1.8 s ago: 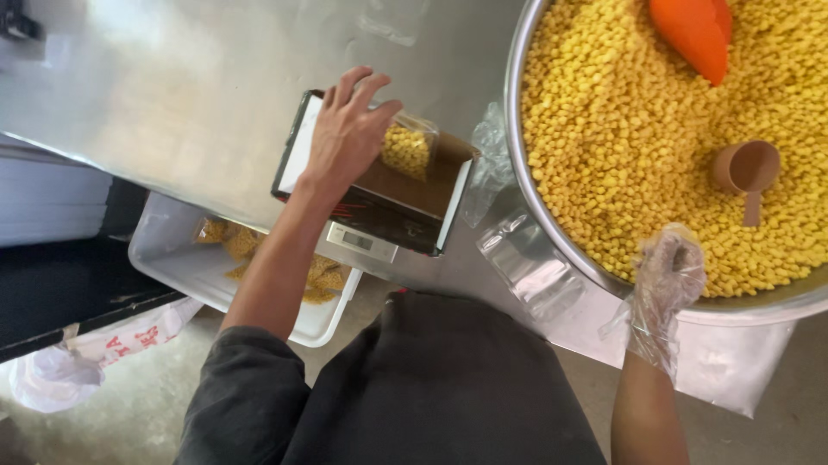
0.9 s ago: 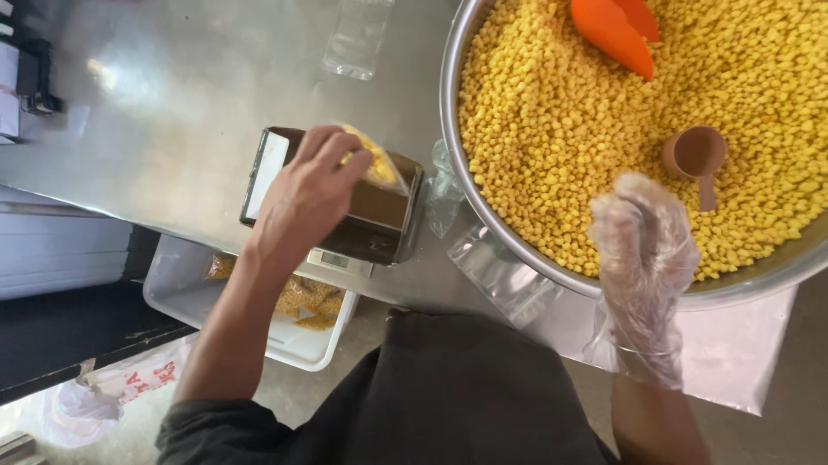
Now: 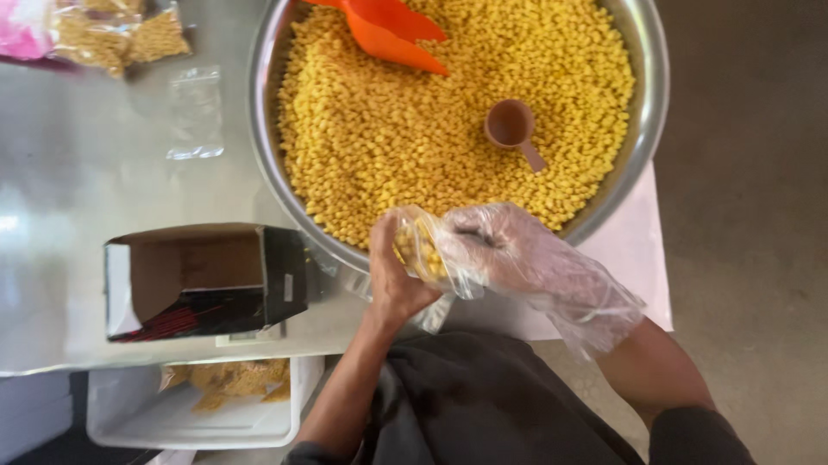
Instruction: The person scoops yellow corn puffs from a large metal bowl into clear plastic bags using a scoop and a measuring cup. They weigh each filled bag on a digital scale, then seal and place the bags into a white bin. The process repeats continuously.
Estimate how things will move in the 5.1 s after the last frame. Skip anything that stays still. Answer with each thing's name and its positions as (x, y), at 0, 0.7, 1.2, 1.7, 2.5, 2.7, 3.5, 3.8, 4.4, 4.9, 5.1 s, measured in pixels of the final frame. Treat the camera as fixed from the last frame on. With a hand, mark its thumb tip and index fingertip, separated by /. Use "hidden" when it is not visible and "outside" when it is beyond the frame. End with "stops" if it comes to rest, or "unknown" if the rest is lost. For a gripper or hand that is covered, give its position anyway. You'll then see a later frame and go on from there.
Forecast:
clear zip bag of corn puffs: (422, 248) (390, 237) (418, 199) (446, 177) (451, 168) (451, 167) (402, 176) (414, 176) (442, 217) (466, 230) (463, 230)
brown measuring cup: (510, 124) (514, 99) (528, 98) (491, 119) (492, 107) (489, 111) (520, 84) (515, 99) (510, 109) stops
left hand: (464, 268)/(388, 211) (414, 272)/(356, 210) (429, 236)/(381, 173) (449, 216)/(405, 155) (453, 211)/(408, 149) (453, 210)/(407, 148) (440, 199)/(367, 154) (445, 201)/(371, 160) (463, 231)/(436, 186) (458, 214)/(454, 198) (454, 207)/(450, 200)
right hand: (445, 255)/(445, 245) (500, 120)/(511, 133) (552, 106)/(544, 122) (520, 165)/(532, 171) (536, 170)/(514, 140) (539, 168)/(513, 139) (541, 128)/(540, 146) (486, 155)/(509, 91) (516, 197)/(488, 186) (508, 206)/(508, 186) (499, 210)/(496, 197)

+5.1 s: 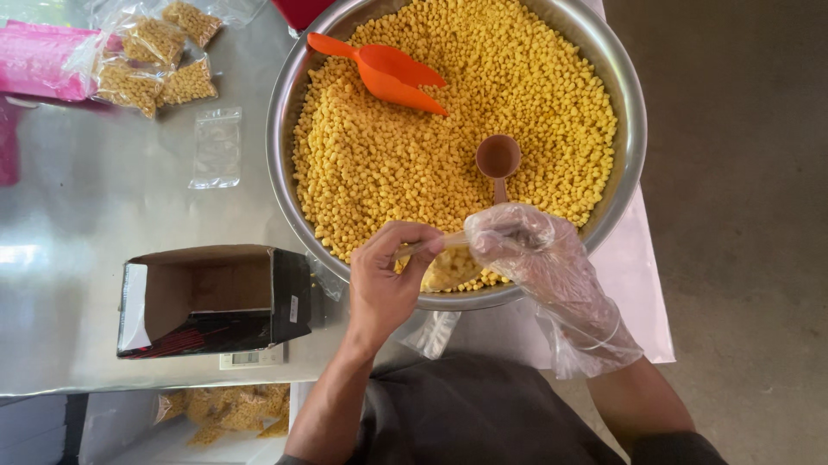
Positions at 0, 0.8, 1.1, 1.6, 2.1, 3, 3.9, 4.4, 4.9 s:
clear zip bag of corn puffs: (448, 264) (457, 289) (473, 303) (470, 279) (462, 312) outside hidden hidden hidden
clear zip bag of corn puffs: hidden hidden hidden hidden hidden hidden (409, 318) (403, 338) (416, 350)
left hand: (439, 243)/(436, 236) (451, 274)/(453, 257) (450, 286)/(444, 277) (462, 277)/(460, 266) (429, 276)/(436, 270) outside (437, 323)/(426, 327) (444, 357)/(424, 367) (465, 387)/(435, 387)
right hand: (479, 245)/(477, 234) (480, 270)/(479, 255) (524, 274)/(525, 261) (505, 265)/(512, 257) (498, 259)/(498, 243) (386, 370)/(373, 352) (484, 302)/(480, 293) (428, 361)/(430, 349) (440, 372)/(443, 384)

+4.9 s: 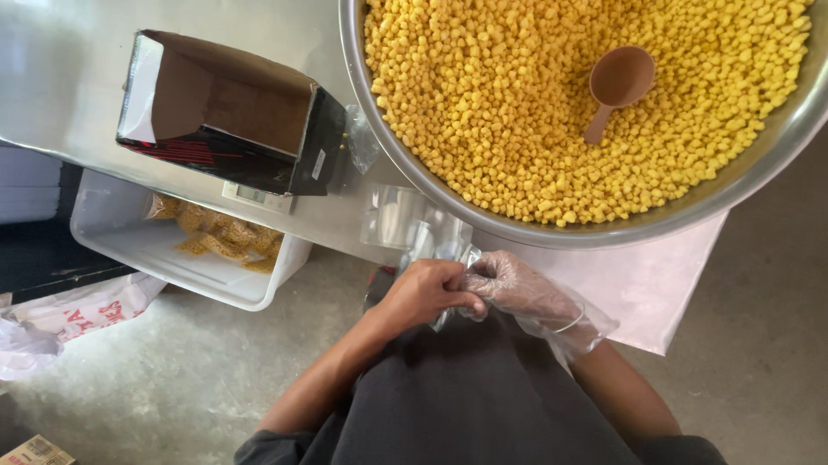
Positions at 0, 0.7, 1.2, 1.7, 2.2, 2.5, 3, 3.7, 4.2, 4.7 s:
brown measuring cup: (622, 76) (622, 76) (622, 76) (622, 76) (622, 76) (622, 76) (590, 81) (601, 59) (592, 78) (560, 104)
clear zip bag of corn puffs: (442, 252) (433, 241) (427, 251) (429, 244) (424, 249) (418, 238) (434, 246) (422, 244) (419, 245) (438, 217)
left hand: (479, 305)/(448, 293) (466, 279)/(459, 280) (453, 290)/(448, 292) (458, 328)/(459, 277) (459, 296)/(486, 263) (452, 302)/(466, 240) (430, 272)/(427, 211) (424, 273)/(422, 205) (424, 274)/(419, 204) (447, 248)/(439, 170)
right hand: (459, 282)/(457, 294) (462, 281)/(460, 269) (443, 275)/(425, 232) (404, 265)/(393, 234) (459, 312)/(451, 305) (465, 294)/(464, 284) (584, 100)/(582, 115) (619, 38)/(645, 16) (642, 35)/(666, 13) (575, 105)/(584, 80)

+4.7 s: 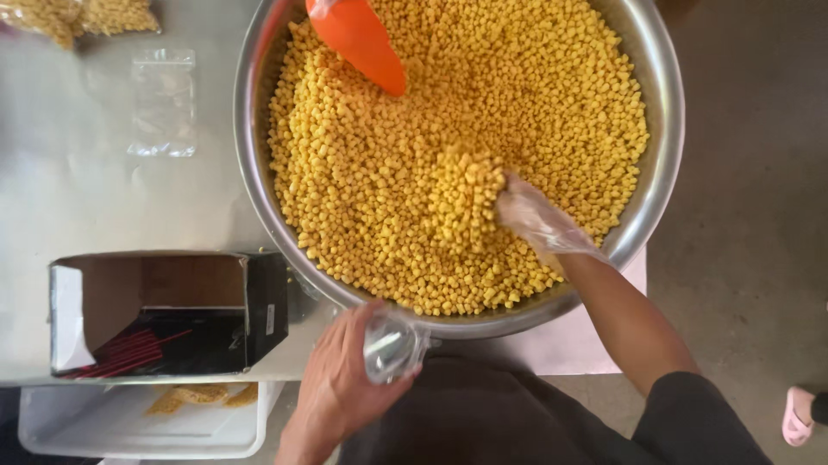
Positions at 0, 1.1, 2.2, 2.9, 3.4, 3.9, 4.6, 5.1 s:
brown measuring cup: (468, 187) (540, 138) (487, 179) (561, 123) (580, 125) (594, 125) (539, 153) (533, 176)
clear zip bag of corn puffs: (392, 346) (481, 182) (461, 180) (504, 179) (496, 175) (484, 185) (484, 190) (465, 201)
left hand: (410, 371)/(378, 303) (508, 204)/(466, 137) (486, 197)/(433, 114) (518, 203)/(484, 143) (516, 190)/(474, 143) (507, 207)/(443, 127) (509, 197)/(469, 140) (486, 216)/(452, 161)
right hand: (481, 186)/(481, 162) (546, 177)/(590, 111) (491, 165)/(480, 158) (591, 158)/(625, 92) (576, 168)/(602, 112) (593, 161)/(640, 103) (559, 184)/(601, 140) (524, 183)/(535, 166)

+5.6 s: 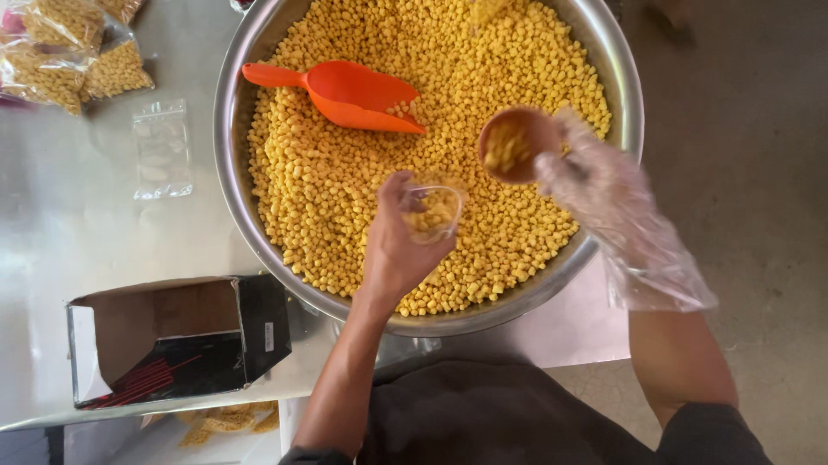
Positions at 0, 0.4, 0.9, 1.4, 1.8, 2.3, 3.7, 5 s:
brown measuring cup: (517, 145) (482, 146) (513, 169) (502, 151) stops
clear zip bag of corn puffs: (432, 213) (453, 194) (418, 229) (436, 208) (455, 250) (458, 260) (437, 225) (184, 307)
left hand: (454, 233)/(403, 174) (478, 214)/(424, 157) (445, 237)/(367, 181) (479, 248)/(414, 166) (468, 263)/(457, 215) (475, 305)/(467, 244) (447, 277)/(415, 219) (249, 420)/(241, 415)
right hand: (537, 160)/(545, 123) (514, 186)/(525, 146) (521, 183)/(546, 146) (451, 247)/(453, 224) (484, 234)/(475, 203) (480, 274)/(470, 247) (474, 284)/(468, 219) (174, 295)/(186, 280)

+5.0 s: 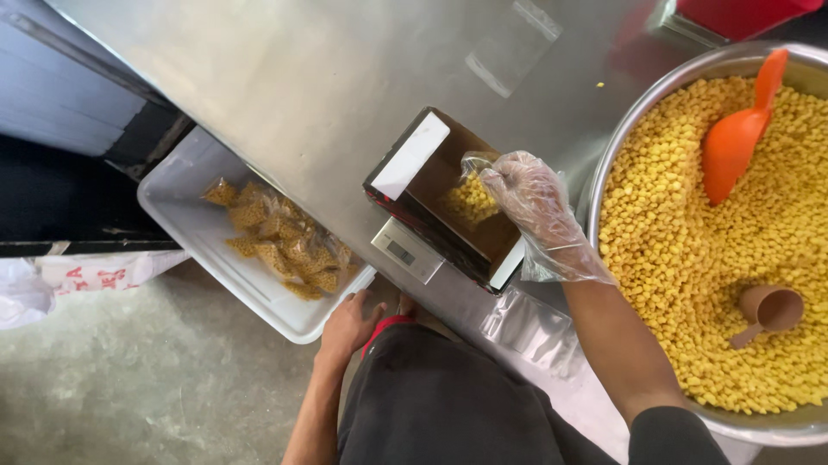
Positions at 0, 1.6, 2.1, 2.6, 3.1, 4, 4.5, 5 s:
clear zip bag of corn puffs: (471, 191) (495, 194) (485, 193) (563, 286) (693, 442) (697, 435) (688, 420) (693, 426)
left hand: (385, 303)/(368, 289) (443, 219)/(449, 206) (475, 172)/(498, 148) unknown
right hand: (485, 179)/(493, 175) (635, 348)/(646, 340) (606, 339)/(615, 329) (610, 370)/(625, 357) (660, 455)/(703, 417) (710, 456)/(716, 446) (690, 438)/(695, 429) (706, 444)/(710, 435)

